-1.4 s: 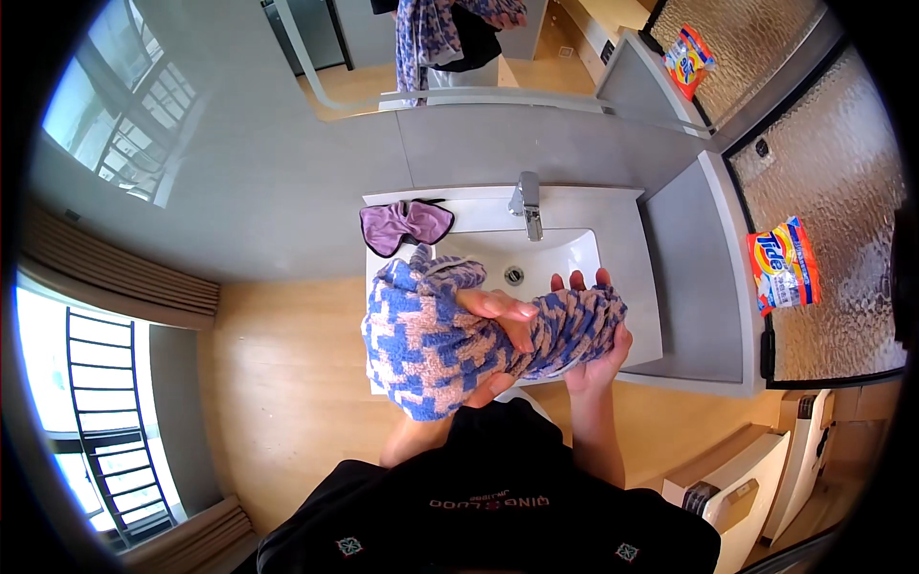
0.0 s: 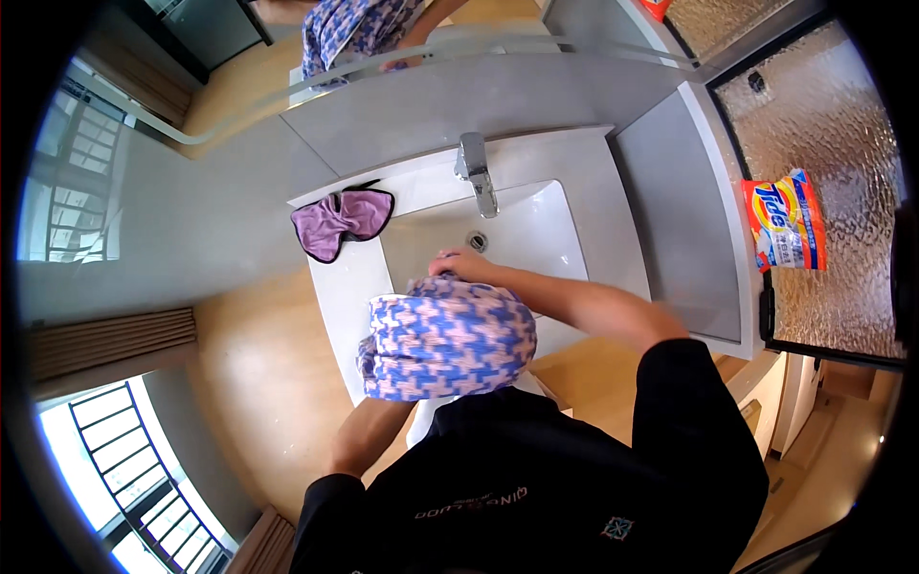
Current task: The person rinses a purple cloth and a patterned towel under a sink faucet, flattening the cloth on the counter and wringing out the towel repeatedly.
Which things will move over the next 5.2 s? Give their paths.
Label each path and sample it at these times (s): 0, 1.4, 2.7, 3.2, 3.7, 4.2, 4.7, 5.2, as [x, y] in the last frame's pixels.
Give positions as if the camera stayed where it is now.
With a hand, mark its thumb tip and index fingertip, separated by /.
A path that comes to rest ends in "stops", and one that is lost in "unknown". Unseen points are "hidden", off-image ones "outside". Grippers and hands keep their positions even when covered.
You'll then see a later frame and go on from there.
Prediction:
blue and pink patterned towel: [448, 339] [465, 278] [562, 304] [625, 260] [620, 346] [796, 364] [737, 521] [725, 499]
left hand: [418, 361]/[438, 287] [471, 323]/[439, 306] [492, 348]/[465, 269] [539, 342]/[526, 292] [405, 441]/[387, 312] [416, 271]/[430, 250] [525, 273]/[539, 281] [585, 447]/[604, 403]
right hand: [433, 280]/[432, 276] [500, 253]/[482, 239] [609, 265]/[635, 218] [781, 252]/[853, 232] [783, 253]/[856, 221] unknown

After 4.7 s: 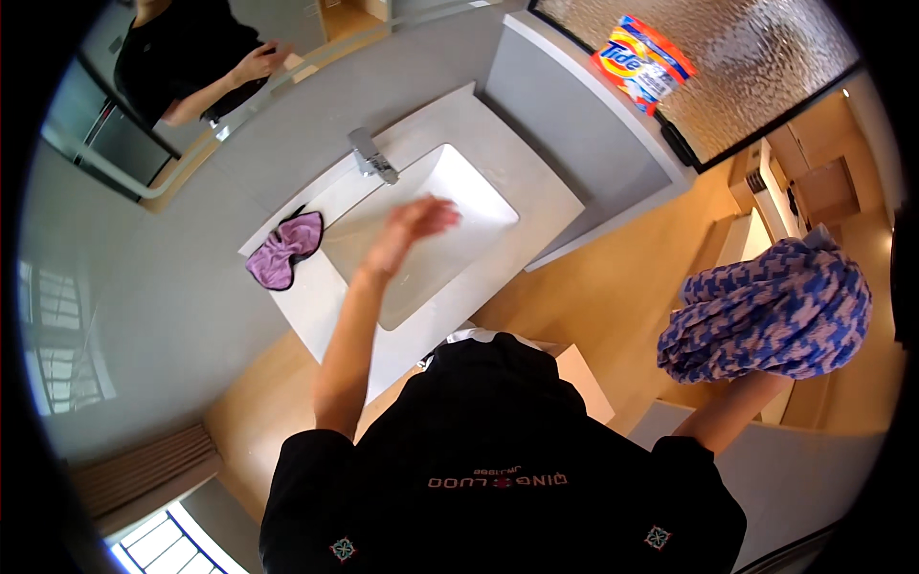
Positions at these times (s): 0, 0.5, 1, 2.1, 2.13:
blue and pink patterned towel: [768, 311] [721, 276] [546, 304] [294, 471] [291, 476]
left hand: [425, 199]/[447, 208] [559, 320]/[563, 285] [399, 327]/[384, 306] [211, 558]/[183, 527] [210, 560]/[182, 530]
right hand: [835, 261]/[849, 250] [836, 245]/[853, 224] [733, 215]/[770, 179] [396, 269]/[371, 233] [393, 272]/[367, 233]

